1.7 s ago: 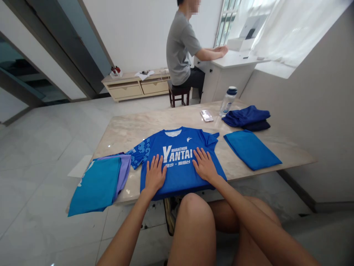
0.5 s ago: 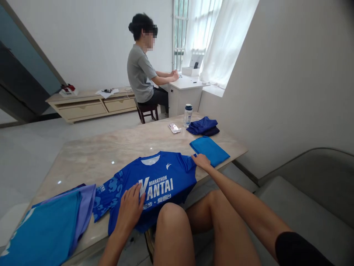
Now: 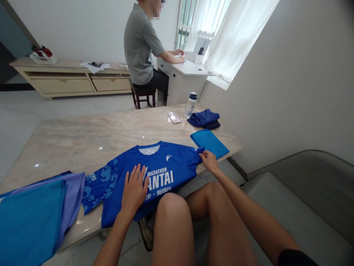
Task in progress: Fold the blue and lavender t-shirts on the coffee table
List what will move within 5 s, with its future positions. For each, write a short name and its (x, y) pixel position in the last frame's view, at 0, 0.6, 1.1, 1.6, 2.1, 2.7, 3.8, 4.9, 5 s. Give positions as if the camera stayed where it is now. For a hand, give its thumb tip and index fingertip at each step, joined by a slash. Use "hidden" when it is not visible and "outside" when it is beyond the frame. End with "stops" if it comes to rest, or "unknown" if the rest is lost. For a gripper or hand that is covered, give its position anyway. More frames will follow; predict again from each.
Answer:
royal blue Yantai marathon t-shirt: (153, 182) (151, 180) (151, 182) (152, 182) (151, 180) (160, 165) (156, 168) (159, 171) (160, 171)
left hand: (146, 177)/(145, 166) (143, 182)/(140, 171) (144, 183)/(141, 171) (145, 183)/(141, 171) (137, 181)/(132, 169) (144, 159)/(139, 150) (101, 166)/(100, 170) (131, 150)/(127, 149) (132, 150)/(128, 151)
right hand: (199, 154)/(199, 156) (197, 160)/(200, 168) (196, 153)/(196, 151) (175, 156)/(170, 155) (170, 165)/(169, 155) (171, 147)/(170, 140) (190, 153)/(188, 149) (173, 137)/(176, 135) (173, 137)/(175, 135)

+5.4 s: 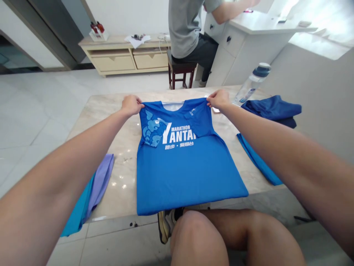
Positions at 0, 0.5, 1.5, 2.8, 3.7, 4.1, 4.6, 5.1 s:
royal blue Yantai marathon t-shirt: (184, 154) (180, 146) (182, 158) stops
left hand: (143, 106)/(141, 105) (136, 112)/(135, 111) (141, 227)/(143, 218) outside (137, 180)/(137, 183) (134, 225)/(141, 213) outside (154, 206)/(153, 194)
right hand: (205, 100)/(207, 100) (222, 107)/(220, 103) (266, 205)/(258, 200) outside unknown

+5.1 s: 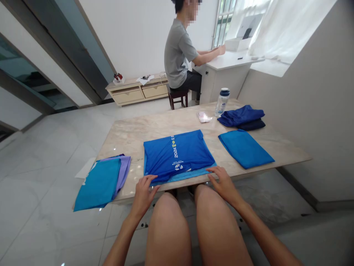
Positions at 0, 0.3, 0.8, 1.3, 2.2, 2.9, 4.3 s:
royal blue Yantai marathon t-shirt: (178, 156) (177, 154) (179, 157) (175, 157) (172, 158) (177, 163) (171, 162)
left hand: (157, 183)/(157, 178) (157, 174)/(159, 175) (176, 166)/(179, 166) (220, 170)/(210, 161) (186, 163)/(187, 162) (162, 174)/(156, 169) (152, 155)/(148, 163)
right hand: (209, 174)/(206, 171) (194, 166)/(191, 164) (220, 175)/(218, 178) (240, 188)/(235, 189) (180, 138)/(181, 140) (164, 145)/(163, 141) (175, 153)/(178, 156)

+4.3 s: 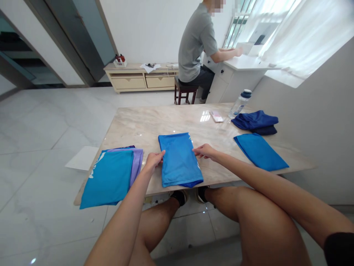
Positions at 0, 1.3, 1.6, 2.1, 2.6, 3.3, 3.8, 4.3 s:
royal blue Yantai marathon t-shirt: (180, 159) (252, 145) (249, 158) (253, 151) stops
turquoise t-shirt with small chest logos: (109, 177) (109, 177) (109, 177) (109, 177) (109, 177) (109, 177) (111, 170) (103, 182)
right hand: (192, 150)/(195, 153) outside outside/(333, 165) (297, 161)/(296, 165) (286, 184)/(266, 183) unknown

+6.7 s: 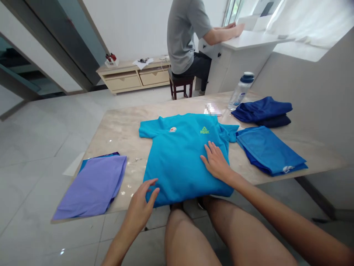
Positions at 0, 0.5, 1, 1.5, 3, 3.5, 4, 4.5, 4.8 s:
turquoise t-shirt with small chest logos: (187, 157) (185, 160) (185, 170) (183, 164) (183, 164) (179, 167) stops
left hand: (159, 189)/(160, 181) (162, 185)/(159, 173) (162, 186)/(160, 176) (159, 157)/(154, 147) (153, 172)/(147, 161) (148, 169)/(143, 160) (148, 169)/(145, 159) (153, 182)/(147, 170) (155, 181)/(147, 170)
right hand: (201, 155)/(203, 145) (200, 163)/(201, 151) (210, 171)/(206, 162) (201, 151)/(203, 141) (202, 161)/(204, 149) (219, 156)/(213, 154) (229, 143)/(235, 144) unknown

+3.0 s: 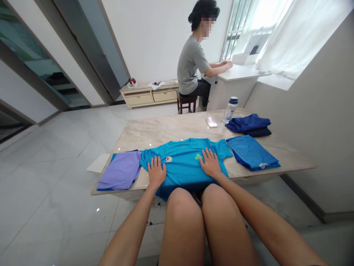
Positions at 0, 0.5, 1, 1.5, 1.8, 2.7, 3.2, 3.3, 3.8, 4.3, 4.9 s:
turquoise t-shirt with small chest logos: (185, 166) (182, 167) (185, 167) (184, 165) (183, 164) (190, 164) (190, 164) (190, 166) (190, 164) (197, 164) (191, 159)
left hand: (163, 164)/(159, 156) (159, 162)/(156, 156) (160, 162)/(157, 155) (163, 171)/(158, 163) (164, 171)/(158, 164) (171, 155)/(167, 148) (155, 162)/(153, 160) (151, 160)/(147, 158) (157, 153)/(154, 156) (186, 168)/(187, 160) (180, 151)/(178, 144)
right hand: (200, 158)/(202, 150) (213, 155)/(209, 154) (222, 146)/(227, 148) unknown

